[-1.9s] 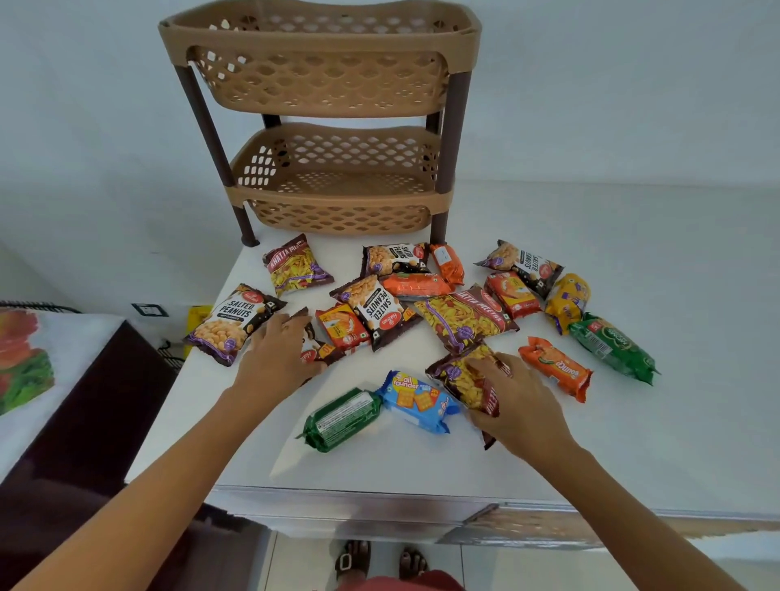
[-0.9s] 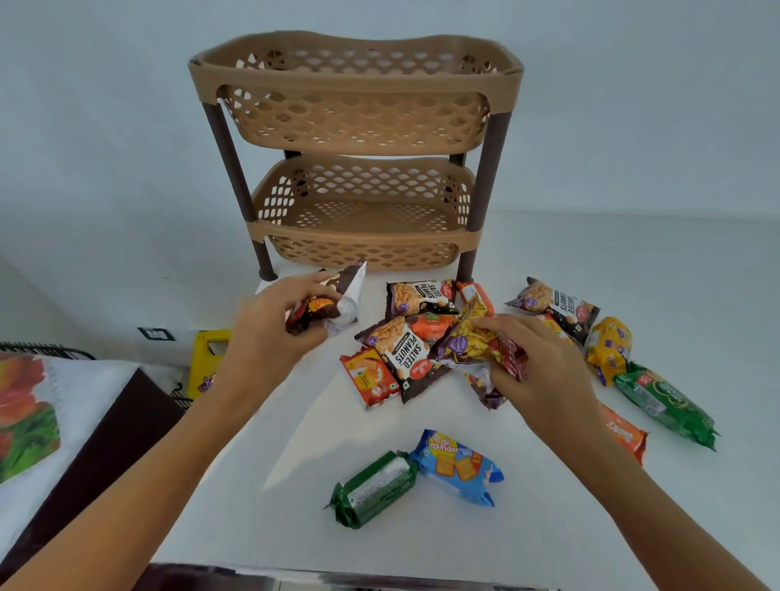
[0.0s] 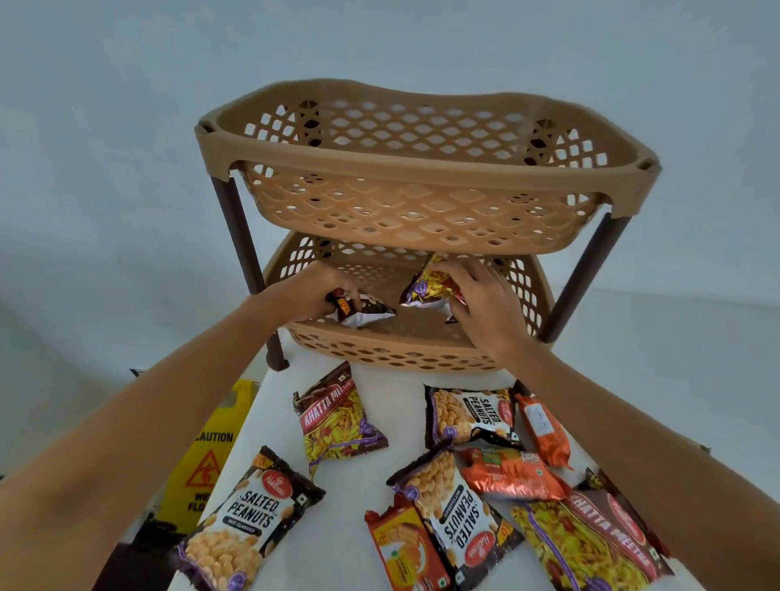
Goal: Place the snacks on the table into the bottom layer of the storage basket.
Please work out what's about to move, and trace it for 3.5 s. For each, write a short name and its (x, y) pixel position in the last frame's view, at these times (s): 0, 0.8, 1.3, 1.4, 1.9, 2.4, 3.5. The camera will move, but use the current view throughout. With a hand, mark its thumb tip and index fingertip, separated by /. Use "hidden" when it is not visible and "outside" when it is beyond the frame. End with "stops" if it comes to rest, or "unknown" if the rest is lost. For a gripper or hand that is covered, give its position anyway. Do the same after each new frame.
salted peanuts packet: (361, 310) (348, 315) (358, 314) (358, 315) (343, 316) stops
maroon and yellow Khatta Meetha packet: (433, 288) (418, 307) (416, 313) (415, 314) (412, 320) stops
salted peanuts packet: (457, 514) (457, 514) (457, 514) (457, 514) (457, 514) (453, 514) (470, 405)
shiny orange biscuit pack: (512, 474) (512, 474) (512, 474) (512, 474) (512, 474) (494, 470) (555, 417)
left hand: (331, 310)/(359, 310) (310, 328)/(357, 297) (356, 329)/(363, 301) (356, 330)/(364, 302) (349, 292)/(363, 285) (414, 462)/(433, 450) (451, 400)/(446, 364)
right hand: (453, 300)/(440, 264) (433, 314)/(412, 284) unknown

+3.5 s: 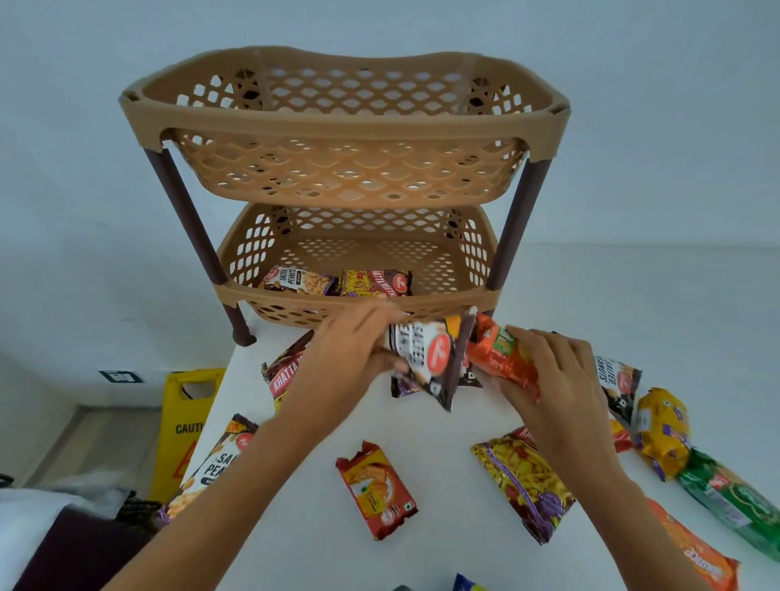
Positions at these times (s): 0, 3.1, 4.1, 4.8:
salted peanuts packet: (424, 351) (432, 283) stops
shiny orange biscuit pack: (502, 355) (408, 242) (428, 246) (428, 246)
maroon and yellow Khatta Meetha packet: (288, 369) (288, 369) (315, 379) (316, 270)
salted peanuts packet: (408, 384) (408, 384) (421, 367) (387, 243)
left hand: (404, 347)/(398, 316) (328, 253)/(326, 263) (332, 388)/(314, 346) (324, 279)/(317, 221)
right hand: (494, 375)/(517, 332) (418, 231)/(413, 215) (430, 381)/(421, 352) (394, 250)/(394, 215)

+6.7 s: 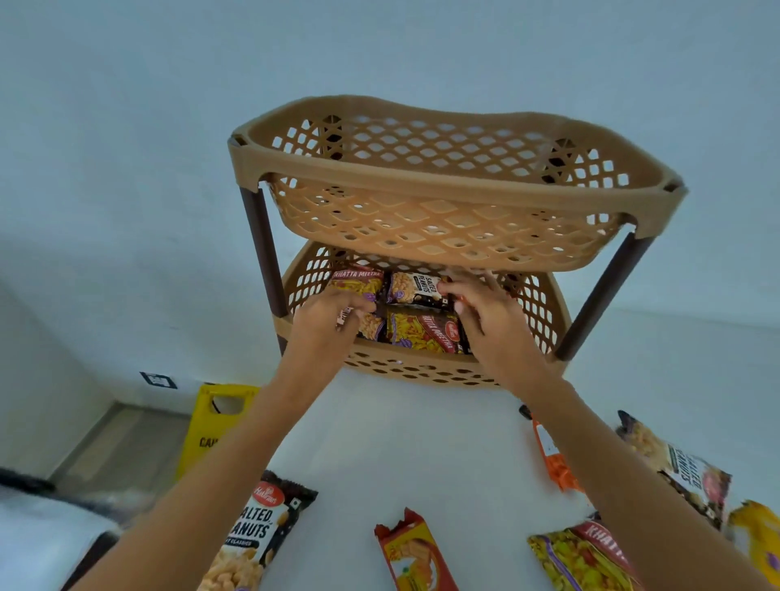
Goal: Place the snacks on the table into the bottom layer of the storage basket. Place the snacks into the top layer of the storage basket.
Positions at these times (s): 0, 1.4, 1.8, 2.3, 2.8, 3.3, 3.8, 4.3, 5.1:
salted peanuts packet: (253, 530) (309, 476) (392, 155) (381, 101) (371, 189) hidden hidden hidden hidden
red and yellow biscuit pack: (414, 557) (465, 451) (587, 160) (485, 111) (438, 198) (417, 205) stops
left hand: (358, 307)/(373, 303) (315, 484)/(312, 409) (400, 181)/(426, 17) (374, 118)/(391, 71) (355, 192)/(348, 169) (376, 130)/(349, 112) (418, 303)/(429, 305) outside outside/(463, 541)
right hand: (462, 300)/(444, 284) (462, 518)/(486, 446) (605, 159)/(668, 67) (471, 73)/(510, 69) (397, 180)/(423, 178) (452, 123)/(463, 126) (678, 295)/(670, 280) outside outside

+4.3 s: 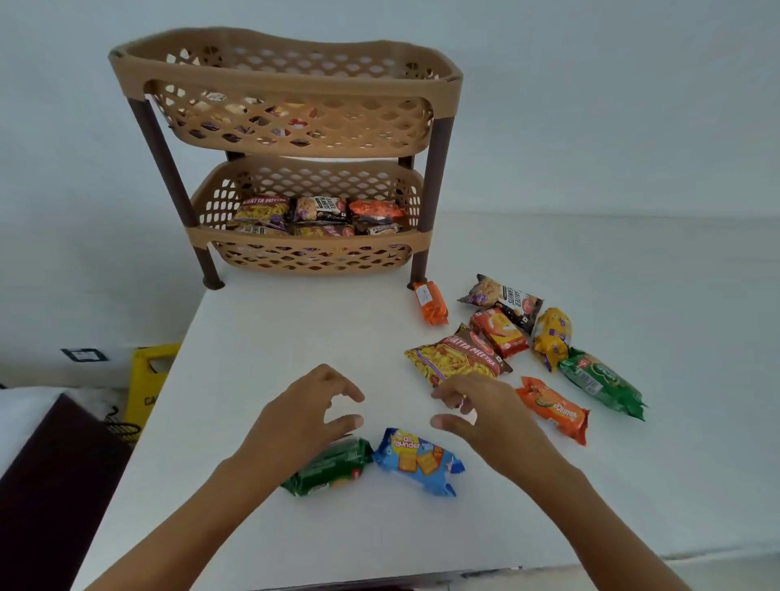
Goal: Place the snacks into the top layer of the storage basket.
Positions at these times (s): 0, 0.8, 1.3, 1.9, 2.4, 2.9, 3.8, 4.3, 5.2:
green biscuit pack: (329, 467) (339, 368) (323, 9) (351, 102) (358, 109) (354, 114) (349, 123) stops
blue biscuit pack: (418, 459) (416, 366) (432, 8) (403, 84) (398, 113) (399, 117) (401, 123) stops
orange biscuit pack with white label: (430, 302) (430, 302) (430, 302) (430, 302) (430, 302) (430, 302) (435, 304) (434, 269) (336, 25)
orange Bounce biscuit pack: (553, 408) (553, 408) (553, 408) hidden hidden hidden (548, 398) (540, 317) (392, 16)
left hand: (364, 421)/(365, 401) (362, 362)/(340, 328) outside (377, 92)/(343, 85) (362, 68)/(332, 68) (409, 59)/(418, 59) (456, 299)/(443, 293) (449, 284)/(452, 263) (356, 25)/(357, 10)
right hand: (429, 421)/(430, 397) (402, 369)/(414, 330) (411, 4)/outside (379, 63)/(410, 57) (376, 86)/(407, 82) (468, 52)/(472, 44) (534, 415)/(537, 367) (518, 337)/(534, 294) (372, 16)/outside

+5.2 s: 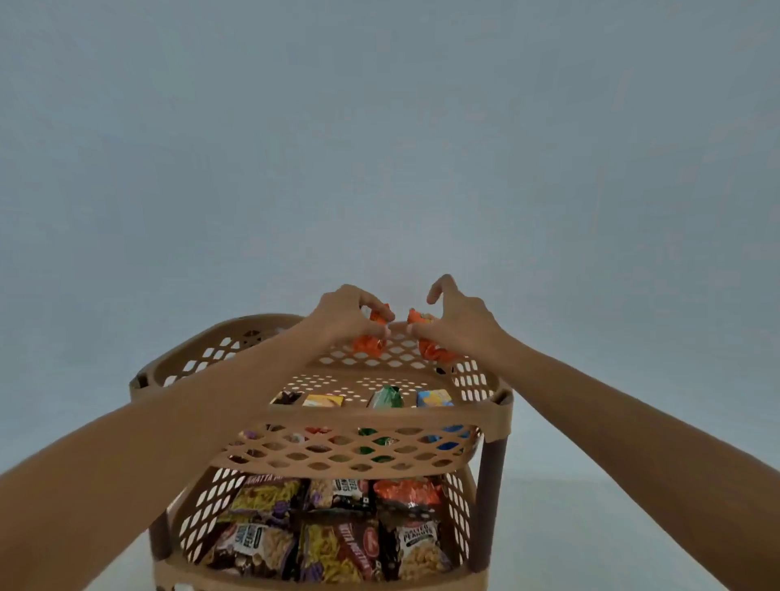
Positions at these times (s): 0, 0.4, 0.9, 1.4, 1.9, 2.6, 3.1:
orange biscuit pack with white label: (372, 333) (351, 377) (366, 373) stops
orange Bounce biscuit pack: (430, 338) (422, 367) (422, 376) stops
salted peanuts packet: outside outside outside outside outside outside (539, 546)
left hand: (392, 333)/(393, 318) (372, 375)/(373, 368) (371, 315)/(378, 331) (358, 384)/(369, 367) outside outside (291, 462)/(276, 403)
right hand: (408, 326)/(432, 308) (401, 359)/(417, 357) (400, 327)/(417, 329) (465, 345)/(465, 351) outside outside (565, 577)/(547, 506)

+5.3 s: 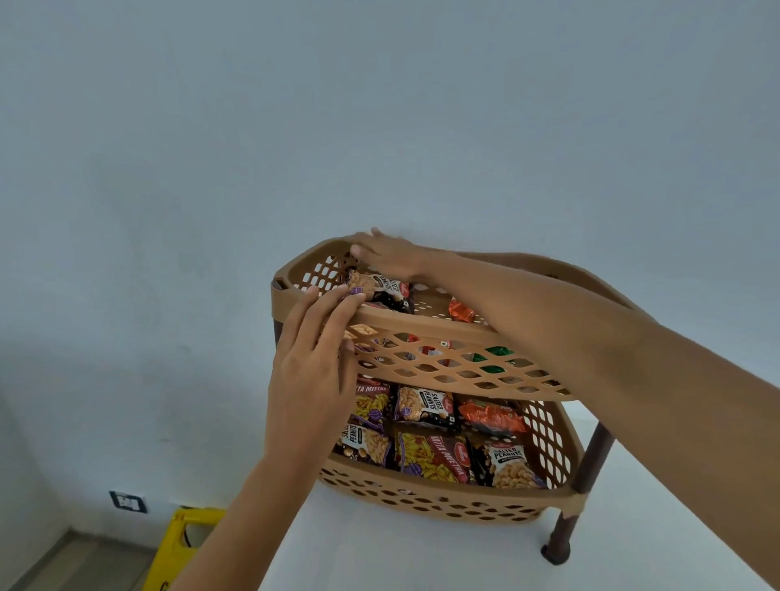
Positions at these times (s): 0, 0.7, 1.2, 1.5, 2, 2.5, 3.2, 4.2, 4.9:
red and yellow biscuit pack: outside outside outside outside outside (661, 507) (472, 250) (434, 308) (483, 299)
long green biscuit pack: outside outside outside outside outside outside (576, 229) (492, 300) (545, 296)
left hand: (344, 339)/(351, 291) (415, 378)/(400, 322) outside outside outside (684, 549)/(626, 452) (488, 249)/(440, 260) (452, 291)/(416, 277) (506, 275)/(519, 267)
right hand: (353, 247)/(351, 240) (591, 363)/(568, 354) outside outside outside outside (542, 225)/(558, 234) (490, 276)/(506, 286) (581, 213)/(560, 227)

